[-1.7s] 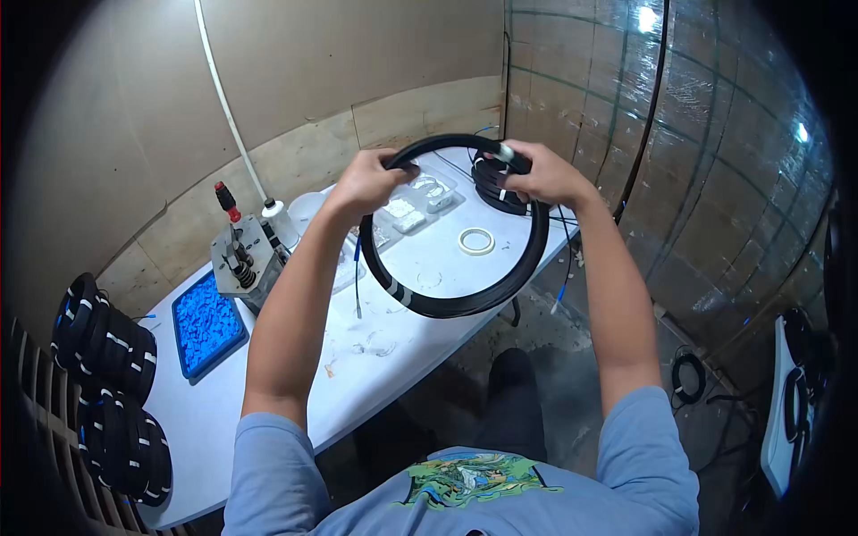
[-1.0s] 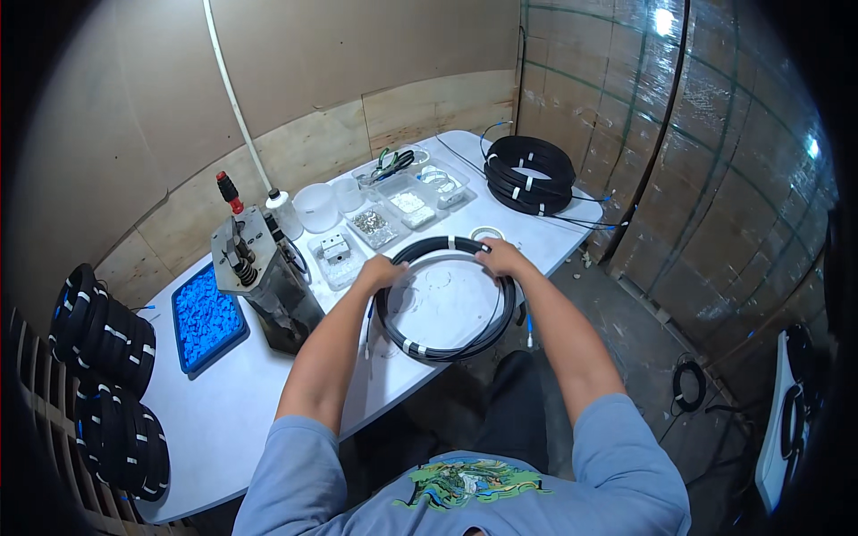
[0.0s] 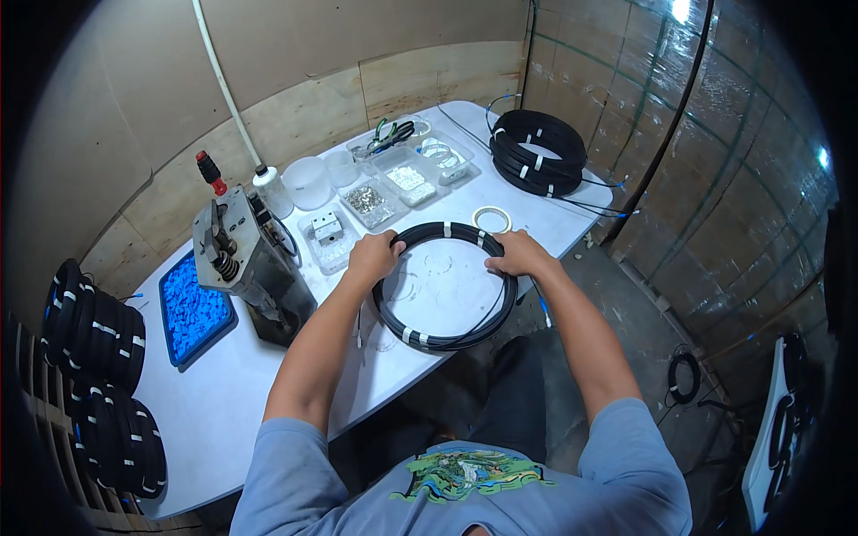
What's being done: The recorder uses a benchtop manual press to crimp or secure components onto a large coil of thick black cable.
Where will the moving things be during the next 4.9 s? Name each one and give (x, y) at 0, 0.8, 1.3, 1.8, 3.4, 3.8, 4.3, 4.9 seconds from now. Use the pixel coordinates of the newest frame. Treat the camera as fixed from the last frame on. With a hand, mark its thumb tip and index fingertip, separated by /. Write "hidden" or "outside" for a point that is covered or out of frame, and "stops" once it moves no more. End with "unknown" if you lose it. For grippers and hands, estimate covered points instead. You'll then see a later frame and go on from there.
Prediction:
left hand: (403, 245)/(393, 243) (402, 240)/(392, 246) (405, 240)/(391, 248) (407, 236)/(393, 245) (399, 240)/(389, 246) (395, 238)/(383, 245) (404, 243)/(392, 249) (347, 297)/(346, 293)
right hand: (488, 266)/(497, 250) (498, 280)/(496, 231) (497, 268)/(494, 228) (500, 259)/(497, 225) (443, 237)/(425, 222) (482, 241)/(482, 238) (439, 229)/(451, 228) (364, 283)/(359, 279)

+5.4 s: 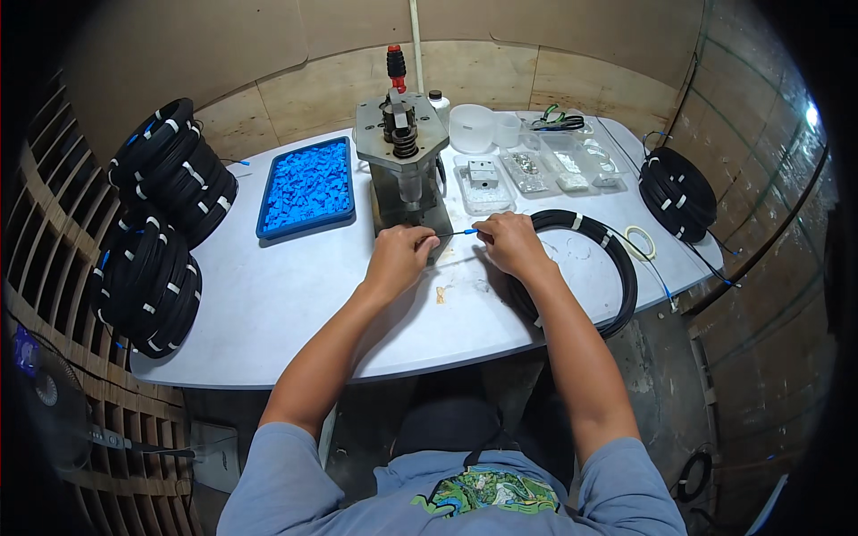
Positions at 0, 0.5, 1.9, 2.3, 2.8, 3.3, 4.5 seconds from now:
left hand: (436, 241)/(432, 237) (422, 249)/(418, 245) (403, 240)/(403, 235) stops
right hand: (485, 240)/(478, 232) (444, 251)/(440, 242) (447, 242)/(442, 231) stops

